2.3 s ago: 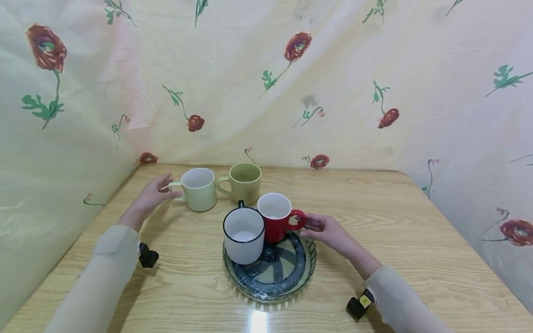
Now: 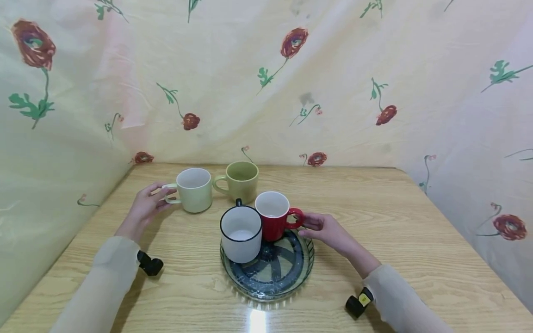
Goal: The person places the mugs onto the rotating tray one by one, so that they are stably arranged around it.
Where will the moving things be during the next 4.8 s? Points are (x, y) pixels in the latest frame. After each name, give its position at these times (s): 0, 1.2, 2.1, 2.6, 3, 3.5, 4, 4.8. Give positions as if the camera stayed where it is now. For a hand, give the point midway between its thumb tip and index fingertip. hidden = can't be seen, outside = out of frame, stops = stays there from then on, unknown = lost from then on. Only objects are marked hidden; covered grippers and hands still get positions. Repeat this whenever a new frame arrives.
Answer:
pale green ribbed mug: (194, 190) (189, 187) (192, 207) (194, 222) (206, 239) (211, 244) (219, 242) (225, 233)
red mug: (272, 216) (272, 216) (272, 216) (272, 216) (276, 216) (276, 217) (282, 219) (291, 225)
white mug with black rim: (242, 234) (242, 234) (242, 234) (242, 234) (245, 230) (247, 229) (251, 224) (256, 218)
left hand: (179, 187) (166, 186) (164, 206) (164, 220) (177, 232) (183, 234) (193, 233) (200, 228)
right hand: (307, 223) (312, 232) (316, 238) (317, 240) stops

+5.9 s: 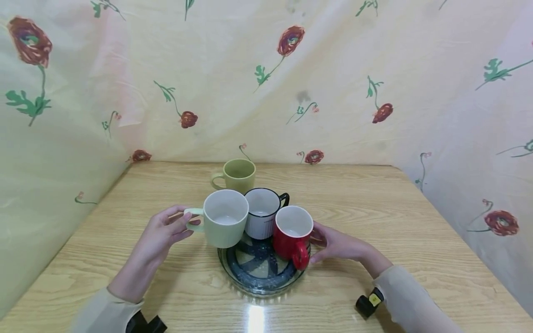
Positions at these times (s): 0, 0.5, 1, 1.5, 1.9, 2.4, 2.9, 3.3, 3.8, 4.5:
pale green ribbed mug: (225, 217) (232, 213) (235, 211) (237, 209) (243, 208) (245, 215) (244, 221) stops
red mug: (292, 233) (293, 241) (293, 244) (292, 247) (287, 253) stops
white mug with black rim: (261, 213) (269, 212) (273, 212) (276, 212) (283, 214) stops
left hand: (204, 214) (211, 210) (216, 209) (218, 208) (225, 208) (225, 214) (224, 219) (224, 217) (226, 210) (230, 204)

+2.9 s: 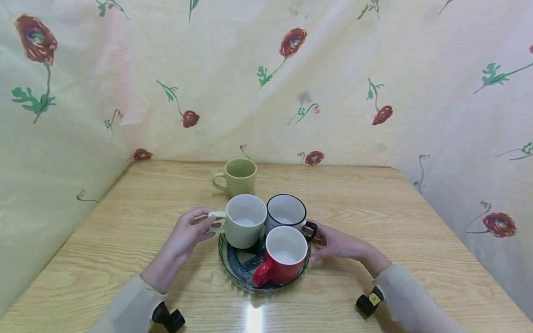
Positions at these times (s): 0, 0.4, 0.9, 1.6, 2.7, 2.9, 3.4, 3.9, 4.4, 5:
left hand: (225, 217) (225, 215) (227, 209) (232, 203) (235, 195) (231, 198) (232, 199) (240, 194) (247, 191) (254, 186)

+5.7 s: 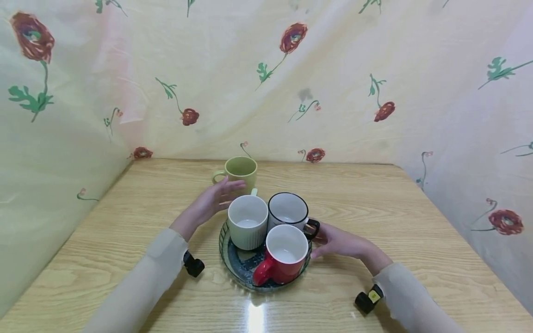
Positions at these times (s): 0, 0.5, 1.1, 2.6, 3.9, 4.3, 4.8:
olive green mug: (241, 173) (241, 173) (241, 173) (241, 177) (228, 183) (221, 183) (212, 194)
left hand: (244, 180) (231, 175) (221, 174) (228, 181) (209, 181) (200, 182) (190, 193)

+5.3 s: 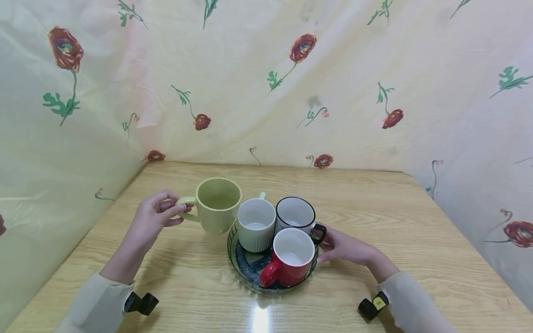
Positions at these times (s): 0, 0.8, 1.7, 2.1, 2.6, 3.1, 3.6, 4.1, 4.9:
pale green ribbed mug: (256, 224) (261, 221) (271, 209) stops
olive green mug: (218, 204) (227, 226) (240, 222) stops
red mug: (292, 257) (288, 259) (272, 260) stops
white mug with black rim: (295, 216) (298, 220) (302, 236) stops
left hand: (194, 206) (202, 221) (218, 221) (220, 221) (220, 225) (222, 227) (221, 226) (222, 219) (231, 208)

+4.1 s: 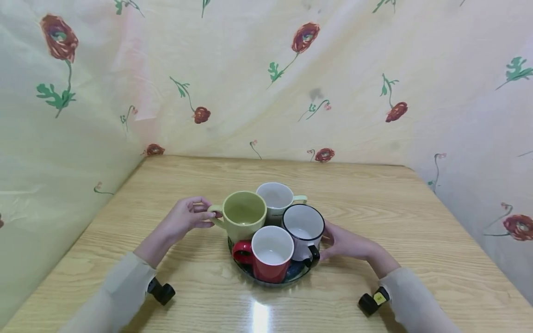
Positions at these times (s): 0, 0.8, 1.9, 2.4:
left hand: (223, 213) (232, 202) (251, 195) (256, 192)

